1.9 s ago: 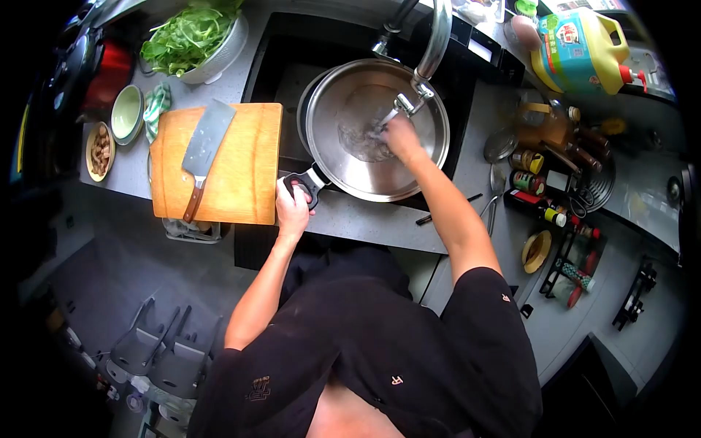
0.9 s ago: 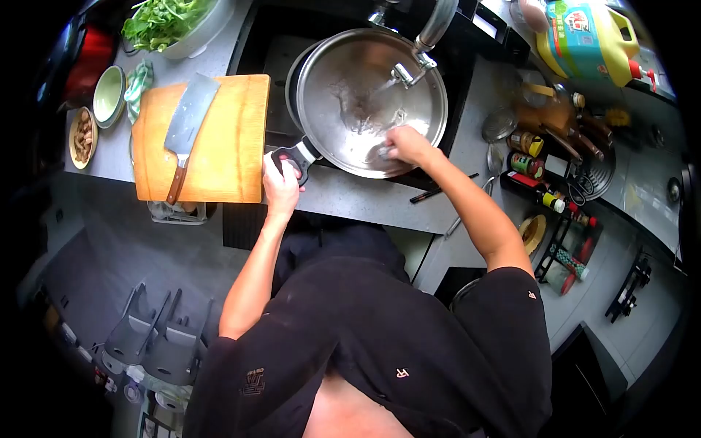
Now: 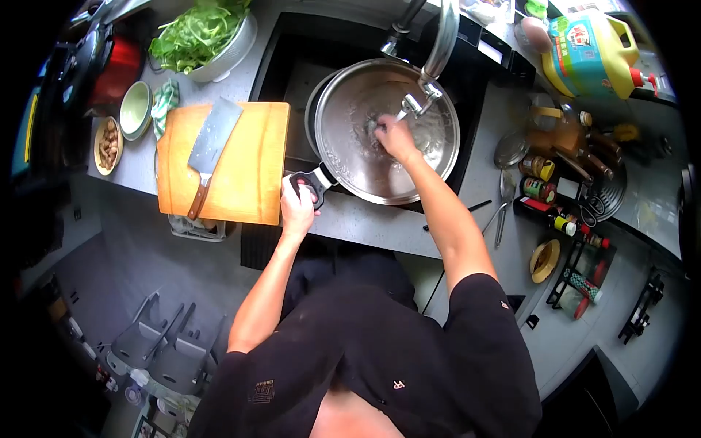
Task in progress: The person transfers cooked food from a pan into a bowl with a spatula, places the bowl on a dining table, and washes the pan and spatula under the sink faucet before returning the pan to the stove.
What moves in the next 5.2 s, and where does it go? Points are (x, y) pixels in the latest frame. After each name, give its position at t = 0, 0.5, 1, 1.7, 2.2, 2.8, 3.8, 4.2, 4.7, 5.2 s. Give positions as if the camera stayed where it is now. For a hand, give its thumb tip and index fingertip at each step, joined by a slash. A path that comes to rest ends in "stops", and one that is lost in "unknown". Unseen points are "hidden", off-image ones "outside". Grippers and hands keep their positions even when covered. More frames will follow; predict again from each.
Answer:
steel wool scrubber: (376, 128) (398, 67) (402, 128) (391, 145) (368, 156) (377, 169) (380, 187) (387, 178) (395, 169) (354, 139)
right hand: (378, 131)/(380, 123) (403, 68)/(409, 61) (403, 130)/(407, 127) (397, 141)/(399, 139) (372, 159)/(371, 157) (380, 168)/(378, 167) (381, 189)/(382, 183) (445, 112)/(441, 106) (402, 172)/(401, 173) (353, 141)/(353, 137)

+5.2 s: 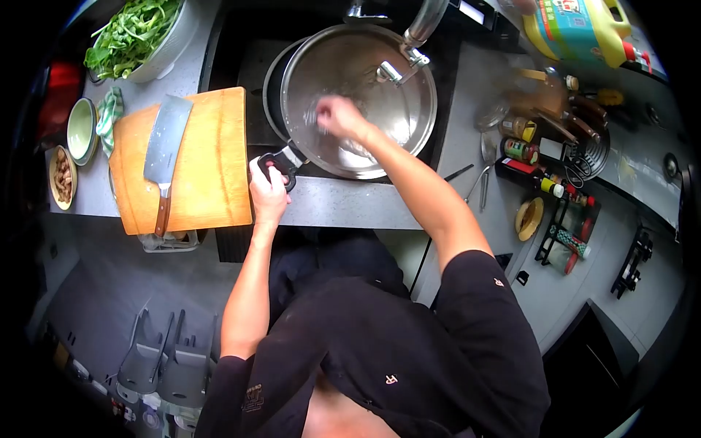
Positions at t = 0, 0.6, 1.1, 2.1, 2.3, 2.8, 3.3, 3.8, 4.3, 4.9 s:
steel wool scrubber: (321, 115) (321, 121) (321, 126) (382, 134) (382, 123) (381, 94) (380, 63) (375, 99) (365, 96) (332, 104)
right hand: (320, 118)/(318, 113) (406, 74)/(403, 70) (320, 131)/(325, 131) (389, 135)/(385, 132) (408, 70)/(405, 65) (406, 107)/(403, 103) (378, 64)/(383, 61) (382, 105)/(377, 101) (373, 98)/(369, 93) (339, 104)/(334, 99)

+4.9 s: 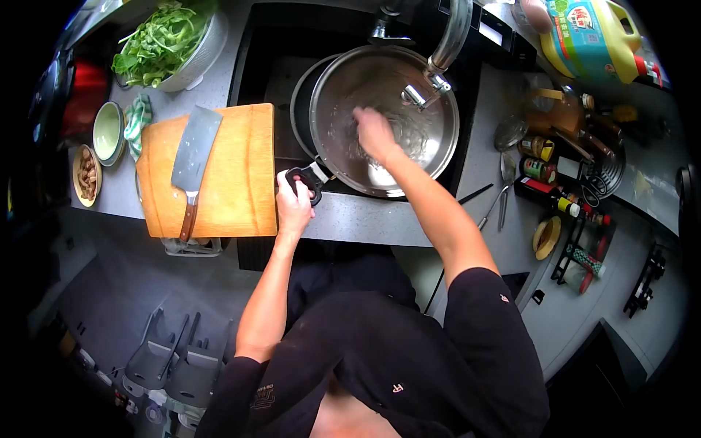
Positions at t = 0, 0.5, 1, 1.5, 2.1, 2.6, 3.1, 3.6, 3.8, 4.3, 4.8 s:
steel wool scrubber: (357, 123) (372, 140) (388, 149) (355, 150) (401, 131) (337, 138) (363, 127) (437, 137) (435, 118) (507, 81) (504, 29)
right hand: (364, 123)/(359, 118) (378, 140)/(375, 137) (397, 147)/(392, 142) (365, 148)/(362, 146) (408, 128)/(407, 127) (337, 142)/(338, 139) (367, 130)/(366, 130) (450, 133)/(445, 129) (441, 126)/(445, 122) (514, 77)/(517, 74) (525, 25)/(535, 27)

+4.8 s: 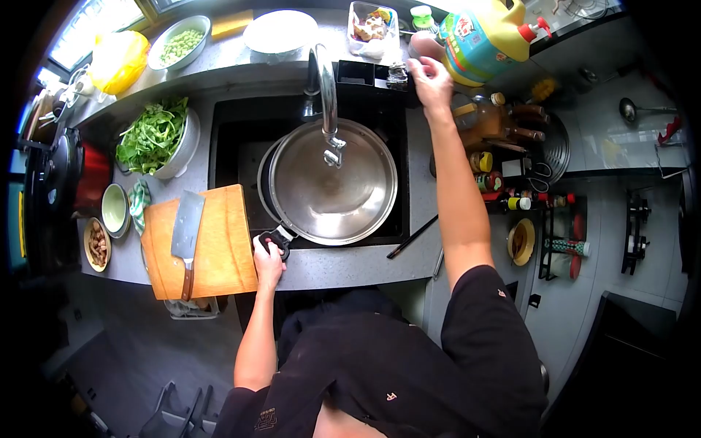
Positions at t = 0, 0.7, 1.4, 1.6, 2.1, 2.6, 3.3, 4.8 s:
stainless steel wok with black handles: (333, 181) (338, 186) (367, 208) (359, 203) (357, 217) (362, 253) (360, 283) (505, 338)
left hand: (272, 241)/(269, 237) (270, 242)/(269, 233) (275, 266)/(281, 259) (265, 270)/(269, 260) (253, 281)/(260, 270) (255, 304)/(263, 292) (252, 320)/(260, 306) (492, 311)/(491, 305)
right hand: (410, 62)/(423, 59) (395, 124)/(401, 127) (428, 132)/(430, 134) (424, 114)/(422, 115) (439, 116)/(431, 113) (454, 168)/(446, 164) (468, 213)/(461, 197) (522, 362)/(520, 361)

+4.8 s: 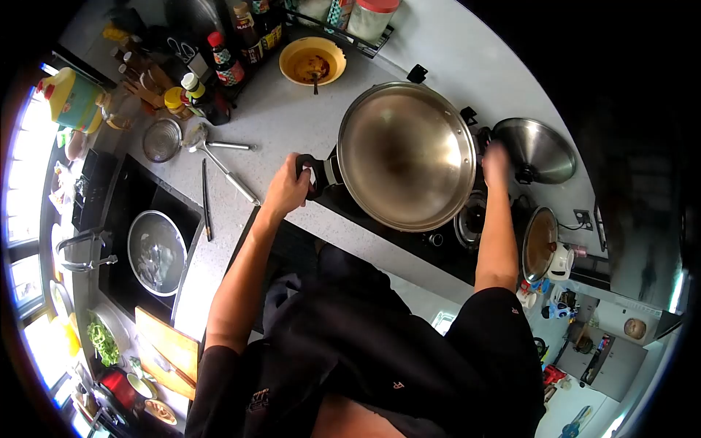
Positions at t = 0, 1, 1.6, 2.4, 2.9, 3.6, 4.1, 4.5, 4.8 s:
stainless steel wok with black handles: (405, 155) (410, 136) stops
metal spatula: (222, 166) (222, 166) (222, 166) (222, 166) (222, 166) (222, 166) (211, 157) (146, 270) (155, 284)
left hand: (306, 171)/(305, 164) (298, 151)/(292, 143) (228, 305)/(227, 295) (248, 351)/(247, 343) (239, 376)/(237, 371) (216, 377)/(213, 371) (187, 328)/(188, 320) (174, 280)/(182, 273) (167, 286)/(170, 288)
right hand: (489, 144)/(486, 145) (484, 170)/(485, 167) (406, 231)/(416, 219) (363, 255)/(366, 256) (265, 247)/(267, 241) (267, 180)/(277, 168) (232, 179)/(240, 171) (176, 295)/(178, 284) (81, 213)/(76, 199)

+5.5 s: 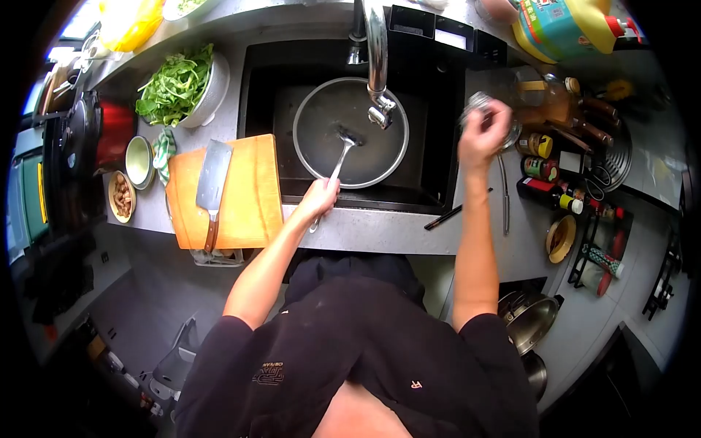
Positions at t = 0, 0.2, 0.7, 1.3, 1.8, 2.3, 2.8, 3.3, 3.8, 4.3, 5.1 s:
steel wool scrubber: (478, 107) (396, 125) (375, 127) (350, 136) (346, 140) (361, 142) (350, 142) (345, 139) (332, 139) (334, 139) hidden
metal spatula: (337, 170) (345, 177) (339, 184) (342, 181) (341, 184) (335, 183) (334, 183) (330, 183) (330, 183) (327, 183) (322, 183)
left hand: (339, 182)/(337, 192) (333, 206)/(330, 220) (332, 203)/(333, 217) (335, 196)/(337, 209) (335, 206)/(337, 217) (331, 202)/(334, 216) (332, 203)/(335, 216) (329, 201)/(330, 214) (327, 201)/(329, 214) (327, 201)/(327, 214) (318, 200)/(321, 213)
right hand: (475, 109)/(485, 103) (396, 131)/(398, 119) (366, 116)/(369, 125) (346, 133)/(345, 134) (344, 136)/(341, 139) (357, 131)/(360, 135) (345, 139)/(343, 138) (339, 133)/(341, 137) (333, 139)/(328, 131) (336, 134)/(330, 128) (365, 134)/(363, 129)

